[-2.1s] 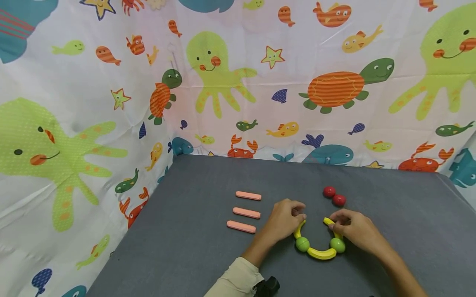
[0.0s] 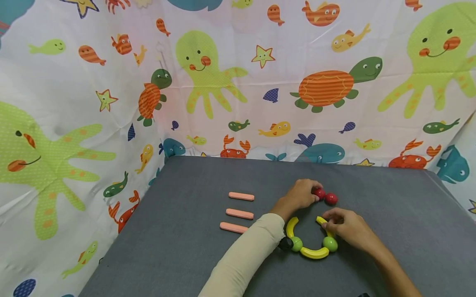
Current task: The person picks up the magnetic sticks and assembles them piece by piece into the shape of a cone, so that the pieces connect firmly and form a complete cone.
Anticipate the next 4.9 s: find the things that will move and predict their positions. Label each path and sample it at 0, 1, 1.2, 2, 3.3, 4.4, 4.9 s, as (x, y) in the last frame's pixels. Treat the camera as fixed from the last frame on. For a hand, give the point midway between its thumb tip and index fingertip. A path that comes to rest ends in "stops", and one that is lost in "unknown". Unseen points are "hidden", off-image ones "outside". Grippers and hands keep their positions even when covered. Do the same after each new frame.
red magnetic ball: (319, 194) (308, 196) (305, 200) (305, 212) (306, 216) stops
curved yellow magnetic stick: (291, 227) (291, 227) (291, 227) (291, 227) (288, 238) (291, 231) (293, 229)
left hand: (321, 192) (314, 196) (313, 200) (309, 210) (306, 215) (300, 215) (302, 212)

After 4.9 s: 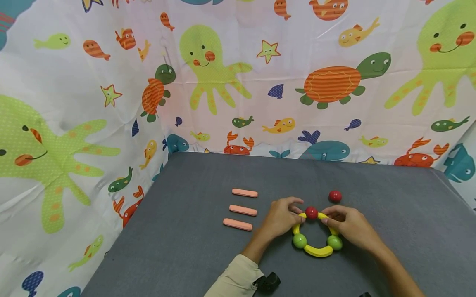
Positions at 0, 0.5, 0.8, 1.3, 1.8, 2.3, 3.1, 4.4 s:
red magnetic ball: (312, 213) (312, 215) (314, 216) (322, 216) (328, 217) (333, 217) (335, 222) (330, 224)
pink magnetic stick: (238, 224) (238, 224) (238, 224) (238, 224) (239, 225) (239, 225) (237, 225) (284, 197)
green magnetic ball: (300, 241) (299, 240) (299, 240) (298, 232) (298, 220) (300, 214) (306, 205) (304, 204)
green magnetic ball: (335, 243) (335, 244) (335, 246) (333, 250) (325, 246) (320, 242) (307, 234) (299, 232)
curved yellow magnetic stick: (297, 226) (297, 225) (300, 226) (306, 218) (312, 213) (317, 210) stops
curved yellow magnetic stick: (318, 252) (318, 252) (317, 254) (312, 250) (304, 238) (303, 232) (298, 219) (294, 216)
curved yellow magnetic stick: (329, 222) (330, 224) (331, 227) (336, 234) (337, 236) (335, 236) (325, 238) (318, 237)
left hand: (305, 210) (306, 211) (308, 212) (300, 212) (268, 210) (247, 218) (237, 222) (286, 202)

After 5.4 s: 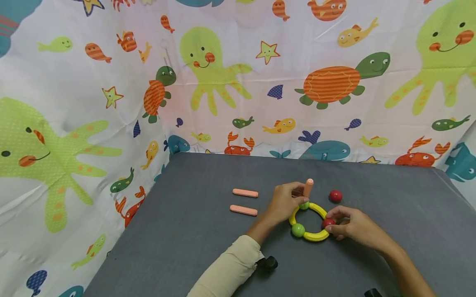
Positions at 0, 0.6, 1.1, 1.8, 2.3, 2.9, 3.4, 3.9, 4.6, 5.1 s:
pink magnetic stick: (244, 210) (244, 210) (244, 210) (244, 210) (240, 212) (242, 213) (245, 211) (255, 206) (288, 207) (303, 212)
left hand: (309, 193) (309, 195) (302, 196) (271, 203) (251, 203) (247, 208) (249, 206) (259, 206) (292, 209) (306, 214)

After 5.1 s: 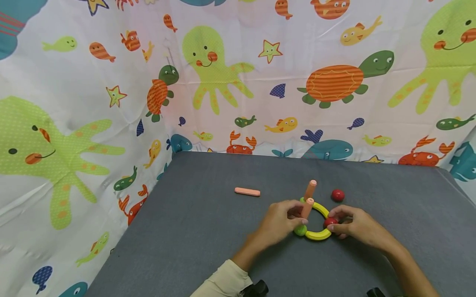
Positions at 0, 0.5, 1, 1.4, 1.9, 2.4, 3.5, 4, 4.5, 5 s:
red magnetic ball: (331, 223) (331, 223) (330, 223) (330, 224) (330, 225) (327, 237) (291, 230) stops
pink magnetic stick: (310, 190) (310, 190) (310, 190) (310, 190) (310, 191) (320, 196) (328, 218) stops
pink magnetic stick: (306, 210) (306, 212) (306, 213) (306, 214) (306, 214) (301, 212) (304, 198) stops
green magnetic ball: (303, 200) (303, 200) (303, 200) (303, 200) (304, 202) (314, 208) (322, 227) stops
green magnetic ball: (300, 230) (300, 230) (301, 231) (299, 228) (299, 228) (293, 224) (299, 204) stops
curved yellow magnetic stick: (321, 209) (321, 209) (321, 209) (321, 209) (324, 216) (327, 224) (309, 238) stops
curved yellow magnetic stick: (293, 213) (293, 213) (293, 213) (293, 213) (295, 207) (297, 208) (314, 210) stops
curved yellow magnetic stick: (318, 235) (318, 235) (318, 235) (318, 235) (319, 235) (308, 239) (287, 217) (287, 216) (287, 212) (287, 212)
left hand: (309, 213) (309, 215) (306, 220) (307, 226) (307, 227) (298, 221) (300, 201) (301, 200) (287, 199) (266, 194)
right hand: (328, 220) (327, 220) (326, 220) (317, 205) (306, 201) (312, 205) (323, 227) stops

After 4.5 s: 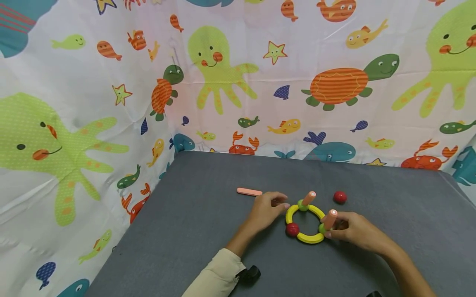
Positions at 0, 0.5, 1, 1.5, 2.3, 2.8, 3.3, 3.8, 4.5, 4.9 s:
pink magnetic stick: (249, 192) (249, 192) (250, 192) (252, 194) (255, 199) (256, 195) (265, 193) (276, 197) (292, 205) (293, 206)
curved yellow magnetic stick: (290, 214) (290, 214) (290, 214) (290, 214) (290, 214) (290, 214) (289, 210) (288, 206) stops
left hand: (289, 200) (269, 195) (255, 189) (257, 194) (255, 199) (255, 197) (264, 196) (277, 202) (295, 210) (295, 211)

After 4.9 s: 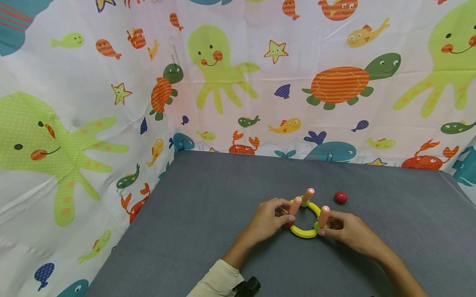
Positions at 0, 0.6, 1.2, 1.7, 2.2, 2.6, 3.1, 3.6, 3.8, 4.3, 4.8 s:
red magnetic ball: (341, 197) (341, 197) (341, 196) (339, 198) (339, 200) (336, 199) (330, 191) (319, 190) (315, 192) (312, 193) (309, 194)
right hand: (319, 228) (327, 219) (337, 195) (334, 197) (335, 199) (333, 198) (328, 189) (318, 188) (313, 190) (309, 191) (306, 192)

